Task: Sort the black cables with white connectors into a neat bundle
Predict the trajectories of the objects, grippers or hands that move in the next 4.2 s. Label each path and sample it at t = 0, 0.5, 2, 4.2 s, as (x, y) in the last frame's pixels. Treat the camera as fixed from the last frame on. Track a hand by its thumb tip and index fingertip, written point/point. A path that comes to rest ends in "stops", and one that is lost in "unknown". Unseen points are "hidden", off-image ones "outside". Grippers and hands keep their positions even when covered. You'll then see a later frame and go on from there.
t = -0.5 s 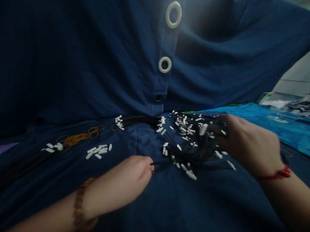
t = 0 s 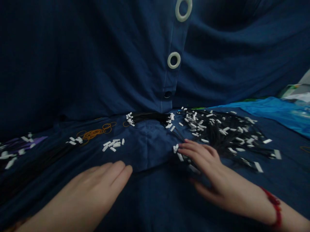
aligned bundle of black cables with white connectors: (155, 168) (157, 164) (156, 173) (160, 177)
right hand: (198, 174)/(182, 150) (193, 172)/(186, 160) (189, 177)/(181, 168) (200, 162)/(193, 159)

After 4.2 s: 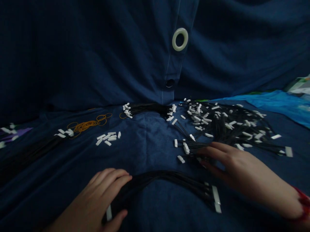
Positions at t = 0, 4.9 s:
left hand: (120, 206)/(130, 179) (103, 169)/(112, 169)
right hand: (207, 161)/(198, 157) (234, 187)/(210, 161)

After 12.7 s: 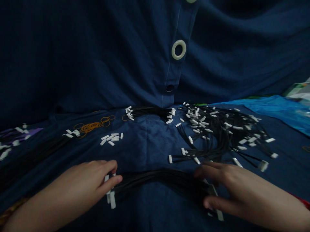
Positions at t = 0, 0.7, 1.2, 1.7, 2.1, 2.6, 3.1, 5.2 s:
aligned bundle of black cables with white connectors: (160, 176) (166, 177) (162, 177) (159, 175) (159, 185) (149, 94) (150, 108) (151, 109)
left hand: (120, 176)/(118, 172) (140, 199)/(153, 185) unknown
right hand: (206, 197)/(196, 180) (210, 173)/(199, 174) (205, 180)/(195, 171) (190, 204)/(180, 168) (204, 193)/(190, 186) (164, 102)/(165, 98) (161, 112)/(164, 110) (200, 181)/(186, 170)

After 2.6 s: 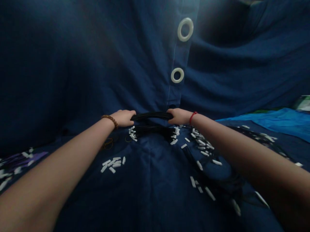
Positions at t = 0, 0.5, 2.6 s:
aligned bundle of black cables with white connectors: (152, 116) (154, 128) (155, 134)
left hand: (136, 123)/(136, 120) (144, 130)/(140, 128) outside
right hand: (168, 122)/(168, 119) (165, 132)/(168, 129) outside/(199, 214)

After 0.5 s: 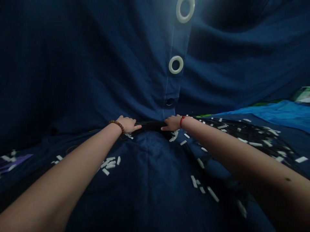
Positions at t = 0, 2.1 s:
aligned bundle of black cables with white connectors: (151, 124) (151, 132)
left hand: (141, 127)/(136, 124) outside
right hand: (163, 128)/(166, 125) outside/(204, 225)

